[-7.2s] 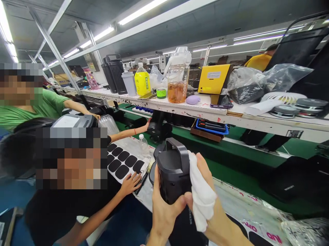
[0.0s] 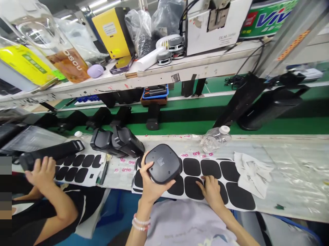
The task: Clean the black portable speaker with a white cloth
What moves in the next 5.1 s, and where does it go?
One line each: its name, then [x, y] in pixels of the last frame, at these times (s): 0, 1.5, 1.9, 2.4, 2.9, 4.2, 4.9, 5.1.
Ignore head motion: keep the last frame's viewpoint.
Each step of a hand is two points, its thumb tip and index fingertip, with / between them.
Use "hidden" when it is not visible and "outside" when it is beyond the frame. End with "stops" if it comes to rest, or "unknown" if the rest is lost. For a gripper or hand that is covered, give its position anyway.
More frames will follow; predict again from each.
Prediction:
black portable speaker: [162, 165] [160, 164] [167, 166] [168, 172] [164, 171] stops
black adhesive pad with square cutout: [194, 188] [191, 190] [235, 195] [183, 165] [170, 167] [165, 163] stops
left hand: [172, 177]/[153, 163] [170, 177]/[151, 163] [176, 182]/[158, 165] [186, 198]/[167, 161] [181, 195]/[152, 154] [181, 192]/[156, 149] [182, 194]/[157, 149] [182, 194]/[157, 149]
right hand: [197, 178]/[200, 180] [195, 183]/[191, 186] [240, 197]/[246, 196] [198, 159]/[203, 162] [184, 162]/[191, 161] [179, 159]/[187, 160] stops

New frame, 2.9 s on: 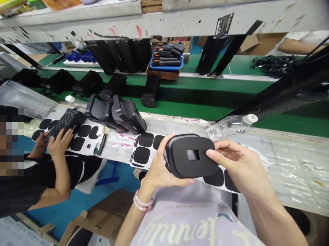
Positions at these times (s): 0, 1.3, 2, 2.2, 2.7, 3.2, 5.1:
black portable speaker: [177, 156] [177, 153] [178, 153] [178, 153] [180, 153] [185, 156] [195, 159]
black adhesive pad with square cutout: [194, 156] [188, 151] [189, 151] [189, 151] [190, 151] [194, 155] hidden
left hand: [192, 182]/[166, 136] [194, 180]/[170, 130] [195, 183]/[171, 131] [195, 182]/[172, 130] [197, 182]/[174, 131] [196, 181]/[179, 135] [169, 181]/[152, 135]
right hand: [207, 150]/[212, 149] [201, 146]/[208, 148] [201, 147]/[208, 149] [201, 147]/[207, 149] [199, 146]/[205, 148] [202, 143]/[219, 155] [235, 148]/[232, 158]

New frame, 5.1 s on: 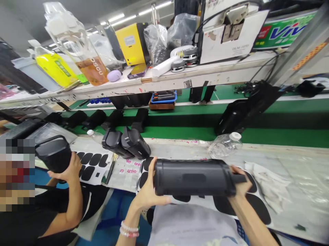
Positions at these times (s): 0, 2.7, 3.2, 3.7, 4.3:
black portable speaker: [194, 178] [182, 177] [184, 177] [185, 176] [186, 174]
white cloth: [268, 184] [213, 134] [149, 179] [148, 177] [154, 168]
left hand: [170, 199]/[155, 157] [161, 183]/[156, 165] unknown
right hand: [230, 165]/[232, 177] [224, 130]/[225, 127] [153, 175]/[146, 176] [156, 172]/[150, 172] [161, 170]/[156, 170]

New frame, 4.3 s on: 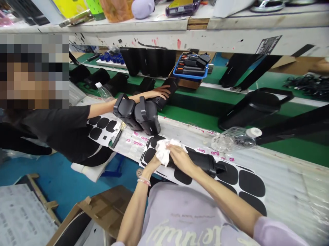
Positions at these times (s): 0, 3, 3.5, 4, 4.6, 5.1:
white cloth: [167, 150] [180, 153] [217, 155] [233, 163] [230, 162] [230, 162]
right hand: [171, 152]/[166, 151] [181, 162]/[180, 152] [223, 165]/[220, 161] [227, 163]/[225, 171] [225, 163]/[223, 170] [226, 161]/[223, 170]

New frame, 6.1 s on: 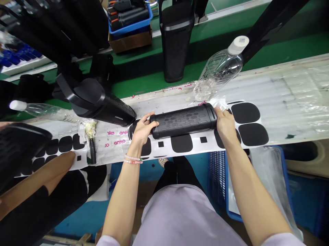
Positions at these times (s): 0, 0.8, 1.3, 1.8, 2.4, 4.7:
black portable speaker: [182, 121] [183, 122] [187, 142] [184, 133] [185, 139] [135, 107]
white cloth: [220, 104] [220, 104] [221, 111] [222, 117] [228, 119] [219, 109]
left hand: [160, 123]/[155, 113] [160, 128]/[155, 114] [165, 158]/[151, 142] [162, 145]/[150, 132] [163, 152]/[151, 141] [79, 113]/[115, 82]

